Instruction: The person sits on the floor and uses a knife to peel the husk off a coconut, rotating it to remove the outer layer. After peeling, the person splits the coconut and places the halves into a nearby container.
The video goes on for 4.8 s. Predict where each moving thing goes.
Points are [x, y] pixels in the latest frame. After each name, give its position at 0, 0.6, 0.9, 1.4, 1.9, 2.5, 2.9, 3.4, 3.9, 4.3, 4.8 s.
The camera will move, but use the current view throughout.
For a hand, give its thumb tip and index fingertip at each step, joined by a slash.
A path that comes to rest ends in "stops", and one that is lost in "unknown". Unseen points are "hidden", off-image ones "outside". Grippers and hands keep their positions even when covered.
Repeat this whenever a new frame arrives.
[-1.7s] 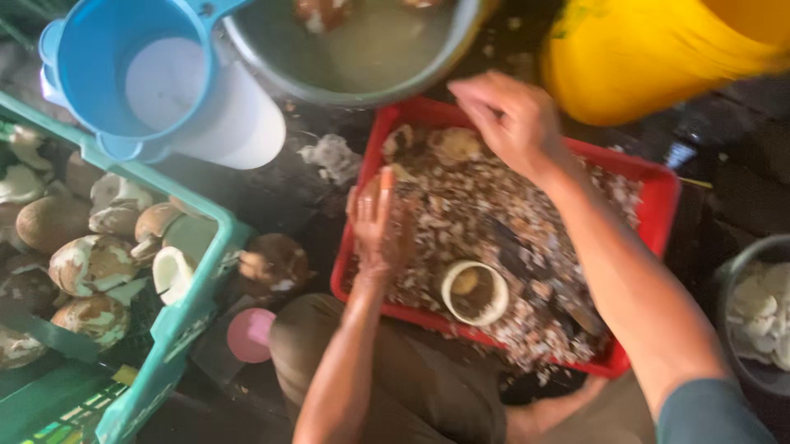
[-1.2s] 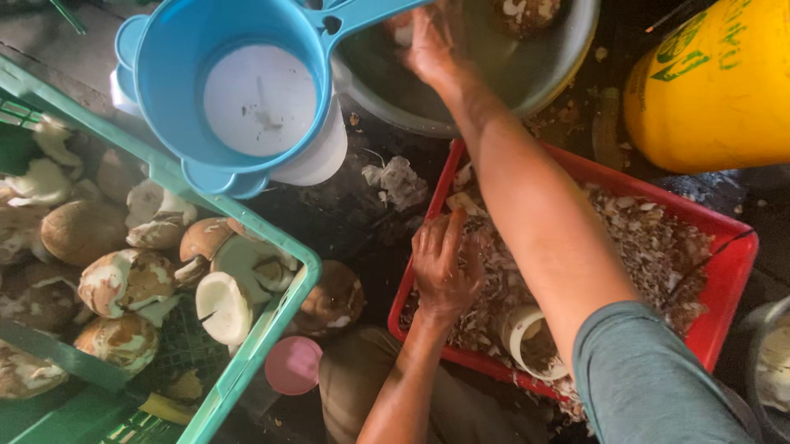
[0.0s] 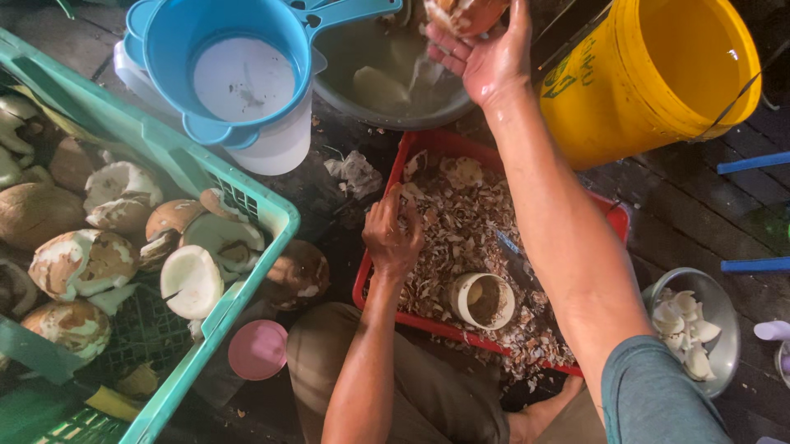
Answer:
brown coconut with white patches: [467, 12] [508, 15] [528, 43] [543, 278] [515, 277] [518, 282] [493, 272] [513, 274] [509, 271] [499, 271] [505, 269]
dark-bladed knife: [518, 261] [518, 261] [518, 261] [529, 260] [538, 258] [523, 254] [529, 276] [507, 301] [500, 286] [539, 249] [505, 276]
left hand: [409, 204]/[399, 183] [407, 207]/[398, 187] [414, 207]/[400, 186] [510, 309]/[518, 219] [504, 294]/[484, 230] [498, 305]/[487, 234] [489, 293]/[465, 233] [506, 295]/[477, 236] [502, 294]/[475, 237] [495, 296]/[466, 241] [496, 292]/[469, 235]
right hand: outside outside/[471, 6] [555, 35]/[479, 47] [513, 314]/[497, 240] [565, 284]/[565, 276] [546, 288]/[554, 271] [552, 313]/[550, 294] [537, 325]/[539, 311] [526, 306]/[534, 291] [569, 281]/[571, 271] [531, 294]/[534, 282]

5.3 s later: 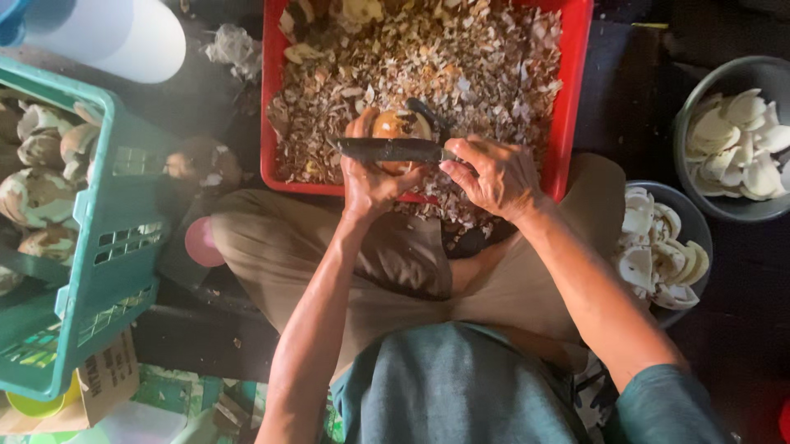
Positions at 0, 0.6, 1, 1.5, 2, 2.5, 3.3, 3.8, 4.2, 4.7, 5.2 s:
brown coconut with white patches: [400, 136] [401, 136] [404, 141] [407, 152] [398, 141] [402, 140] [400, 139] [400, 134] [398, 138] stops
dark-bladed knife: [410, 150] [453, 80] [417, 157] [435, 99] [417, 141] [409, 142] [448, 96] [400, 136] [422, 119] [415, 133] [413, 144]
left hand: [428, 167]/[377, 109] [428, 170]/[374, 112] [434, 170]/[385, 109] [429, 171]/[382, 114] [421, 163]/[385, 123] [427, 164]/[391, 116] [421, 158]/[367, 105] [425, 164]/[375, 113] [425, 167]/[369, 109] [421, 164]/[369, 106] [407, 172]/[380, 110]
right hand: [444, 161]/[452, 147] [493, 117]/[498, 120] [451, 173]/[461, 162] [460, 121]/[466, 127] [447, 164]/[456, 158] [448, 169]/[456, 166] [468, 119]/[474, 133] [439, 181]/[448, 162] [454, 166]/[461, 159] [446, 178]/[459, 168] [443, 187]/[455, 175]

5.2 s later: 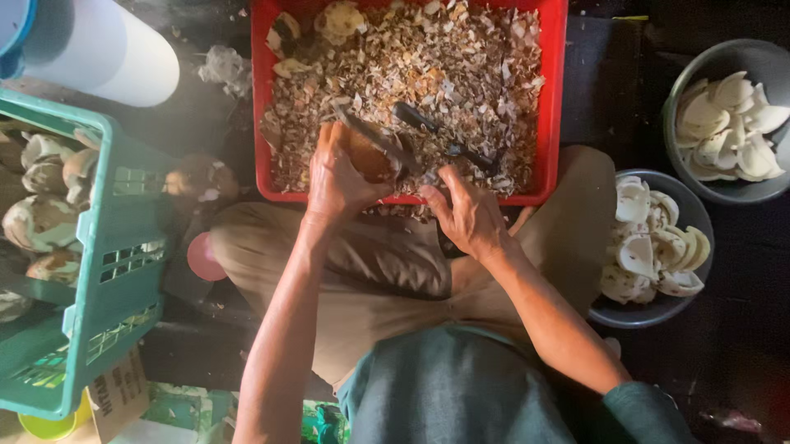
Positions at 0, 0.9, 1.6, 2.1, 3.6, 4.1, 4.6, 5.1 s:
brown coconut with white patches: [373, 150] [373, 146] [379, 150] [381, 149] [388, 146] [393, 150] [384, 152] [387, 153]
dark-bladed knife: [393, 150] [402, 155] [409, 162] [411, 158] [428, 155] [424, 149] [446, 152] [418, 146]
left hand: [390, 179]/[356, 120] [403, 166]/[358, 120] [412, 169]/[353, 116] [403, 168]/[356, 119] [412, 164]/[362, 111] [415, 166]/[368, 113] [410, 180]/[353, 106] [409, 172]/[362, 113]
right hand: [425, 190]/[437, 177] [430, 186]/[443, 174] [440, 202]/[452, 188] [440, 196]/[451, 188] [441, 183]/[455, 184] [429, 172]/[443, 166] [463, 183]/[472, 176] [434, 173]/[446, 165]

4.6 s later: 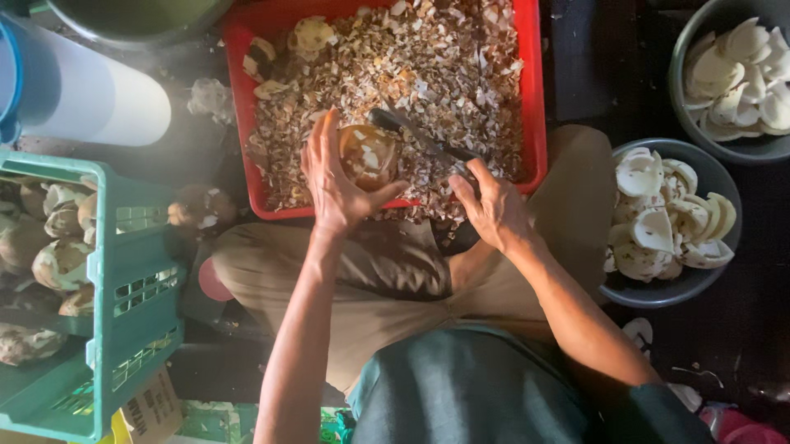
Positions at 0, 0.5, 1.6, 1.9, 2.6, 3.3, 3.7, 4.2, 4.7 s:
brown coconut with white patches: [367, 155] [372, 156] [364, 141] [365, 148] [367, 150] [367, 143] [369, 136] stops
dark-bladed knife: [432, 148] [406, 144] [385, 167] [393, 106] [425, 94] [410, 136] [389, 159] [380, 146] [376, 141]
left hand: [398, 180]/[328, 114] [398, 172]/[341, 120] [399, 172]/[325, 122] [400, 172]/[332, 123] [405, 174]/[332, 123] [403, 171]/[339, 112] [393, 158]/[348, 113] [389, 153]/[350, 113] [388, 149]/[352, 114]
right hand: [452, 178]/[463, 169] [424, 170]/[438, 160] [422, 182]/[434, 165] [426, 129]/[445, 115] [465, 129]/[475, 125] [449, 172]/[458, 162] [423, 175]/[435, 161] [413, 161]/[425, 144] [412, 157]/[424, 141]

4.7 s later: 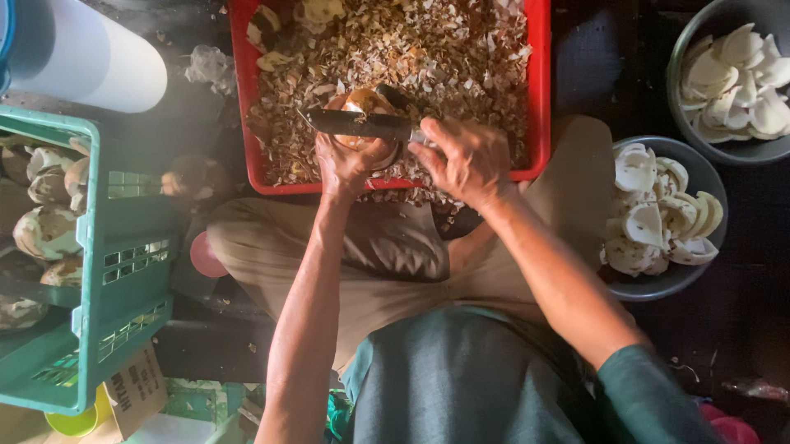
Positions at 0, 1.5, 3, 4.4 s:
brown coconut with white patches: [365, 121] [377, 130] [371, 131] [382, 128]
dark-bladed knife: [377, 126] [431, 111] [407, 148] [408, 113]
left hand: [388, 135]/[353, 98] [406, 162]/[353, 89] [385, 162]/[356, 99] [408, 149]/[372, 97]
right hand: [412, 144]/[424, 129] [460, 146]/[466, 145] [443, 185]/[450, 174] [442, 145]/[452, 140]

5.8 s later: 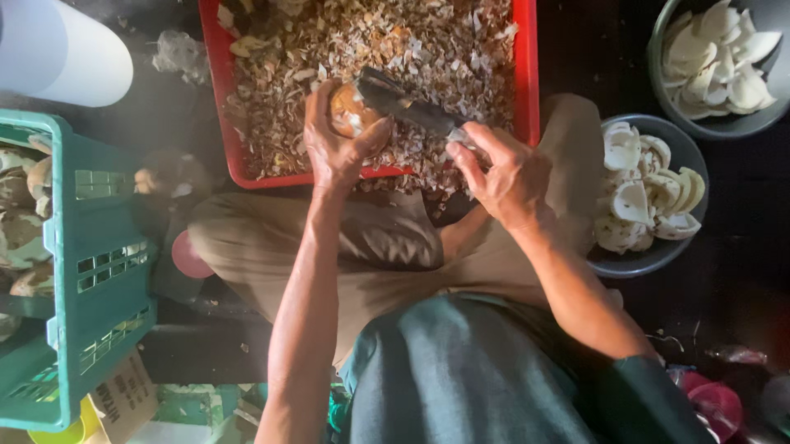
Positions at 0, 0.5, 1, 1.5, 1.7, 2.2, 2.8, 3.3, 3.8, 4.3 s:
brown coconut with white patches: [357, 110] [364, 108] [368, 101] [368, 97] [368, 97] [365, 102] [368, 108] [365, 107] [362, 121] [362, 133]
dark-bladed knife: [422, 116] [399, 132] [386, 118] [400, 116] [385, 111] [377, 109] [425, 91] [379, 110] [414, 88] [405, 117]
left hand: [381, 125]/[337, 88] [378, 130]/[350, 77] [373, 121]/[341, 78] [383, 117]/[348, 77] [376, 114]/[348, 79] [383, 118]/[346, 77] [394, 121]/[348, 79] [384, 121]/[349, 79] [400, 132]/[312, 102] [403, 154]/[316, 83]
right hand: [445, 142]/[457, 126] [434, 159]/[447, 141] [415, 145]/[428, 134] [430, 140]/[441, 124] [417, 140]/[430, 125] [415, 136]/[425, 130] [448, 131]/[447, 125] [415, 134]/[428, 120] [445, 116]/[451, 117] [444, 146]/[452, 136]

